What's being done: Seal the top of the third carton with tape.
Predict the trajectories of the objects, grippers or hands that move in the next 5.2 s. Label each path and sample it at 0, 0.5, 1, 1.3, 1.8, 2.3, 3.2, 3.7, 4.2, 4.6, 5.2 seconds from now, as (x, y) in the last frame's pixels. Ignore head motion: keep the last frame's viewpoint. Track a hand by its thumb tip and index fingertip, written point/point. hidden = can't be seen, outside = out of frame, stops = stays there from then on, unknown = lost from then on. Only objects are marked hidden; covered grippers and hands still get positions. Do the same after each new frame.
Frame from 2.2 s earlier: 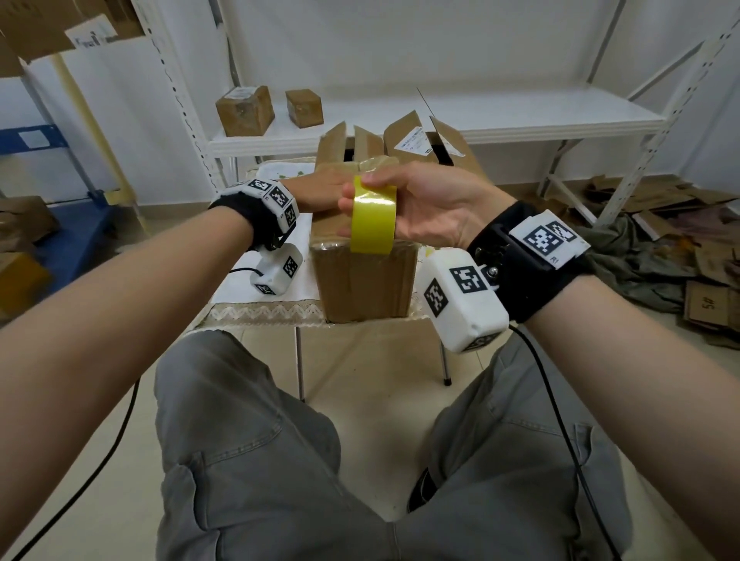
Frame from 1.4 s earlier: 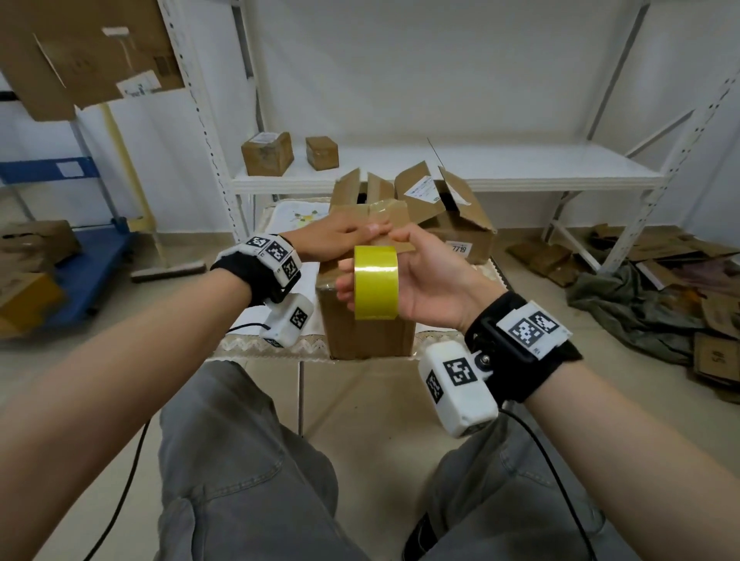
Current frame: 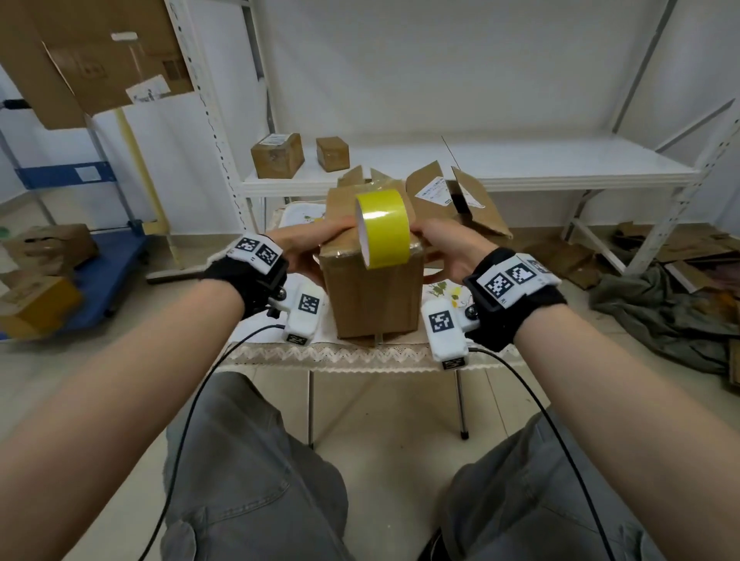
yellow tape roll: (383, 229) (383, 229) (399, 255) (399, 281) (399, 298) (396, 320) stops
small pink cutter: hidden hidden hidden hidden hidden hidden (481, 294) (476, 289) (477, 277) (490, 223) (457, 239)
left hand: (365, 218)/(362, 245) (380, 227)/(394, 213) (394, 240)/(388, 247) (396, 239)/(398, 226) (387, 228)/(401, 225) (399, 260)/(402, 226) (396, 296)/(407, 236) (400, 309)/(407, 235) (399, 312)/(402, 236) (397, 324)/(400, 237) (368, 329)/(398, 241)
right hand: (403, 227)/(404, 239) (415, 221)/(416, 225) (389, 240)/(375, 262) (388, 260)/(375, 281) (390, 293)/(375, 307) (388, 320)/(372, 329) (465, 265)/(463, 276) (471, 285)/(484, 291) (475, 284)/(476, 291) (492, 234)/(474, 236) (459, 241)/(449, 235)

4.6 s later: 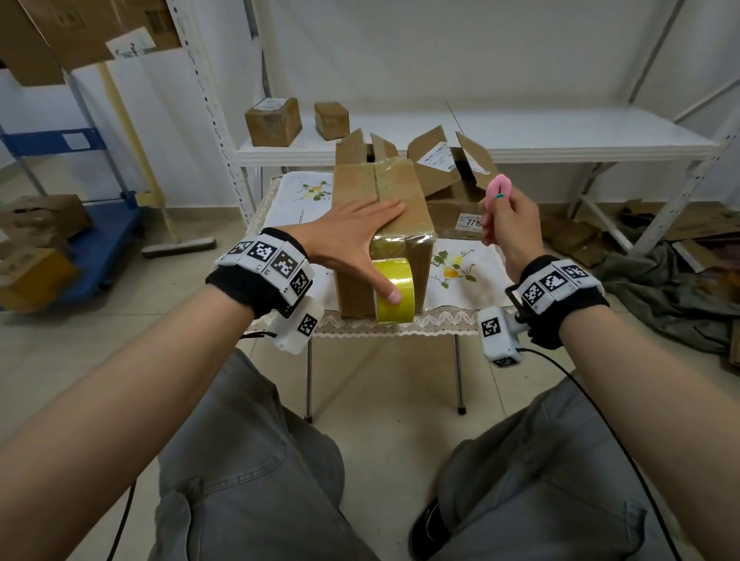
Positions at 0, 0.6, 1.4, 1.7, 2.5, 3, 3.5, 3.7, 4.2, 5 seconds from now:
yellow tape roll: (394, 290) (394, 289) (394, 289) (394, 289) (394, 289) (394, 289) (405, 281) (405, 281) (405, 280) (446, 304)
small pink cutter: (498, 191) (462, 208) (399, 225) (398, 235) (396, 240) (419, 239) (447, 215) (474, 222) (456, 274) (453, 275)
left hand: (397, 296)/(402, 205) (366, 302)/(400, 210) (402, 263)/(397, 223) (403, 262)/(404, 213) (403, 258)/(399, 226) (406, 258)/(405, 213) (405, 252)/(404, 213) (403, 253)/(403, 211) (404, 253)/(405, 211) (405, 263)/(407, 211)
right hand: (500, 203)/(481, 205) (465, 210)/(454, 204) (403, 230)/(381, 220) (397, 243)/(378, 226) (384, 252)/(376, 239) (409, 253)/(401, 239) (435, 222)/(429, 219) (474, 217)/(474, 211) (457, 241)/(458, 251) (432, 289)/(458, 291)

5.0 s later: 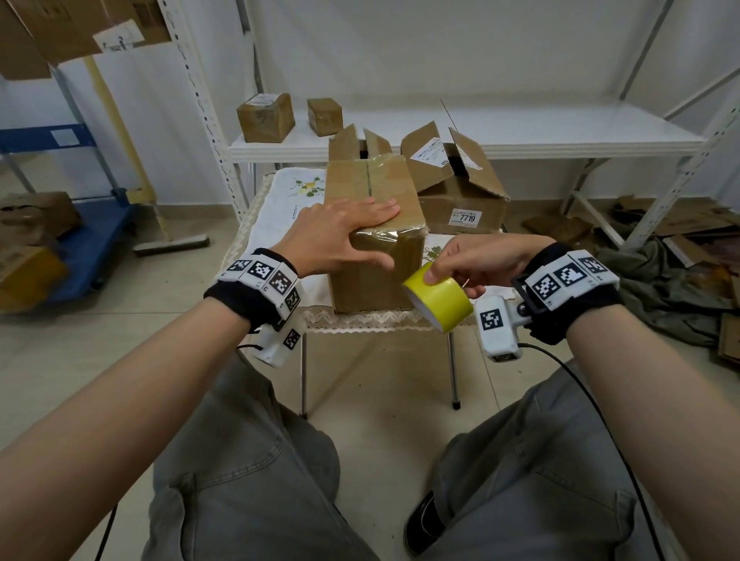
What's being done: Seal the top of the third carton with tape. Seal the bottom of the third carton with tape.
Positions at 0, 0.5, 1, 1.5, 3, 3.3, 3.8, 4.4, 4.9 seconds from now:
tall taped cardboard carton: (375, 231) (375, 232) (376, 230) (371, 230) (380, 228) (377, 225) (392, 146) (373, 225) (372, 228)
yellow tape roll: (437, 297) (480, 263) (476, 273) (469, 279) (469, 279) (469, 279) (469, 279) (478, 274) (472, 258)
left hand: (397, 257)/(399, 206) (401, 232)/(402, 208) (396, 239)/(398, 209) (393, 244)/(395, 206) (329, 182)/(333, 233) (334, 184)/(342, 242) (341, 184)/(331, 159) (347, 293)/(350, 234) (323, 248)/(301, 223)
right hand: (424, 283)/(450, 286) (453, 239)/(465, 247) (454, 258)/(476, 261) (421, 222)/(423, 244) (426, 201)/(419, 247) (424, 186)/(408, 240) (437, 134)/(413, 183) (470, 254)/(476, 257) (486, 267)/(481, 266)

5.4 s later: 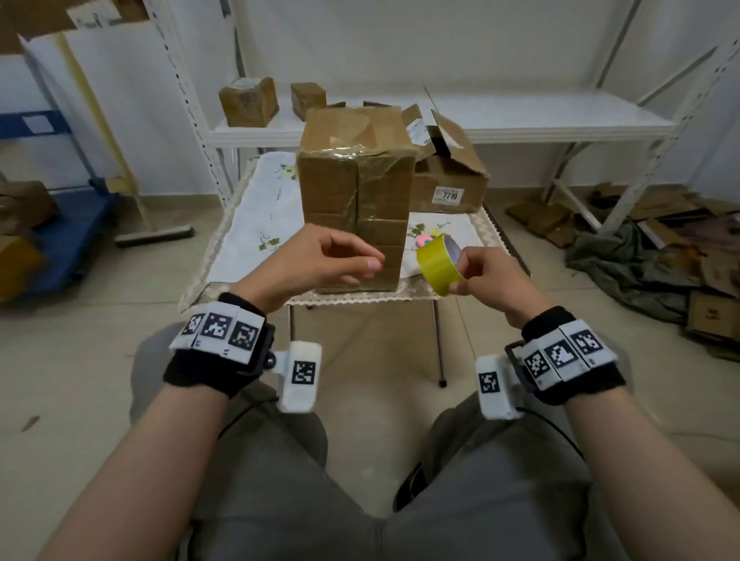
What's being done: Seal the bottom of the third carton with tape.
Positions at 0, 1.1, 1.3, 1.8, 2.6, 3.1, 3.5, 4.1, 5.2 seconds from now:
yellow tape roll: (441, 264) (410, 311) (408, 304) (418, 296) (415, 295) (419, 293) stops
left hand: (377, 266)/(380, 260) (421, 310)/(412, 290) (430, 314)/(408, 280) (442, 323)/(421, 273) (423, 315)/(414, 263) (423, 302)/(423, 273) (425, 302)/(425, 269) (423, 302)/(421, 273) (426, 302)/(421, 281)
right hand: (453, 289)/(463, 282) (435, 340)/(441, 325) (423, 322)/(409, 318) (420, 293)/(411, 306) (421, 303)/(412, 312) (422, 291)/(413, 303) stops

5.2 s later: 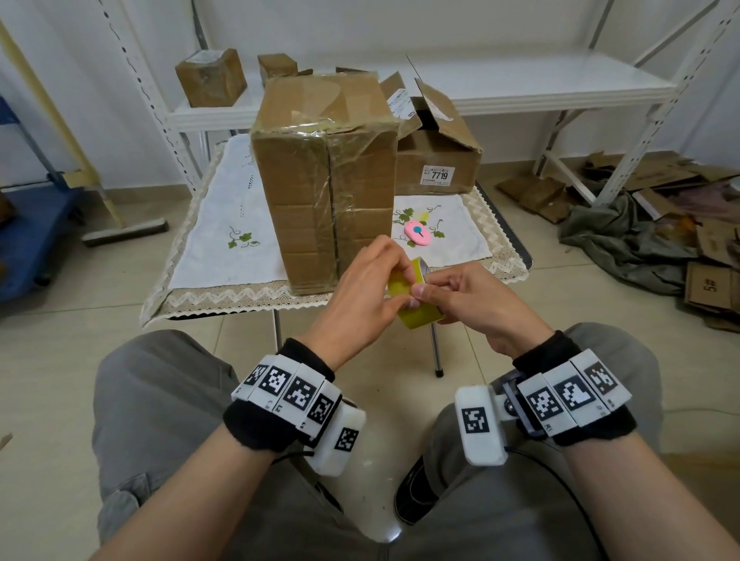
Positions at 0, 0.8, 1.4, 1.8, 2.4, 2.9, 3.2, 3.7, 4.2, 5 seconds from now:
yellow tape roll: (415, 294) (435, 303) (438, 288) (432, 293) (446, 296) (444, 296) (448, 299) (446, 291) (430, 297) (426, 289)
left hand: (418, 302)/(412, 278) (421, 272)/(419, 275) (418, 275)/(409, 265) (410, 273)/(405, 267) (422, 269)/(415, 250) (418, 277)/(420, 246) (409, 273)/(408, 248) (434, 276)/(431, 244) (428, 288)/(429, 233) (428, 297)/(432, 252)
right hand: (411, 288)/(407, 304) (426, 291)/(424, 302) (435, 286)/(436, 295) (432, 295)/(427, 292) (438, 290)/(443, 297) (431, 286)/(445, 298) (435, 282)/(452, 296) (441, 274)/(441, 285) (434, 303)/(440, 296) (416, 287)/(423, 280)

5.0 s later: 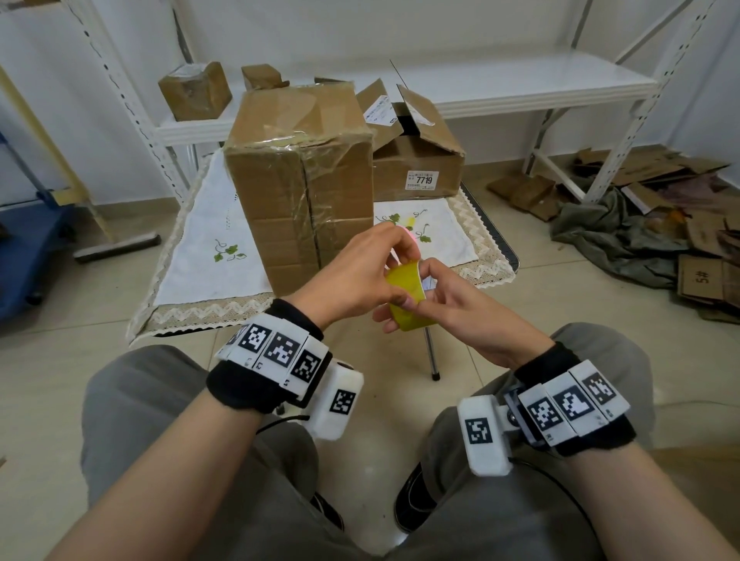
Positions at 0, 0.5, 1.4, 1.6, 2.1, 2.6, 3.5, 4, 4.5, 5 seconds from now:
yellow tape roll: (409, 296) (404, 297) (412, 291) (416, 293) (410, 296) (417, 298) (421, 294) (439, 274) (435, 265) (431, 265)
left hand: (412, 304)/(414, 259) (407, 300)/(405, 264) (415, 295)/(417, 255) (414, 293)/(420, 258) (412, 298)/(412, 262) (417, 298)/(421, 265) (422, 298)/(424, 262) (460, 310)/(433, 248) (456, 304)/(426, 240) (454, 305)/(422, 242)
right hand: (399, 296)/(406, 288) (395, 294)/(401, 286) (404, 293)/(409, 283) (409, 293)/(415, 285) (405, 296)/(410, 286) (411, 297)/(417, 287) (417, 297)/(419, 284) (448, 247)/(417, 263) (448, 256)/(432, 254) (448, 262)/(420, 270)

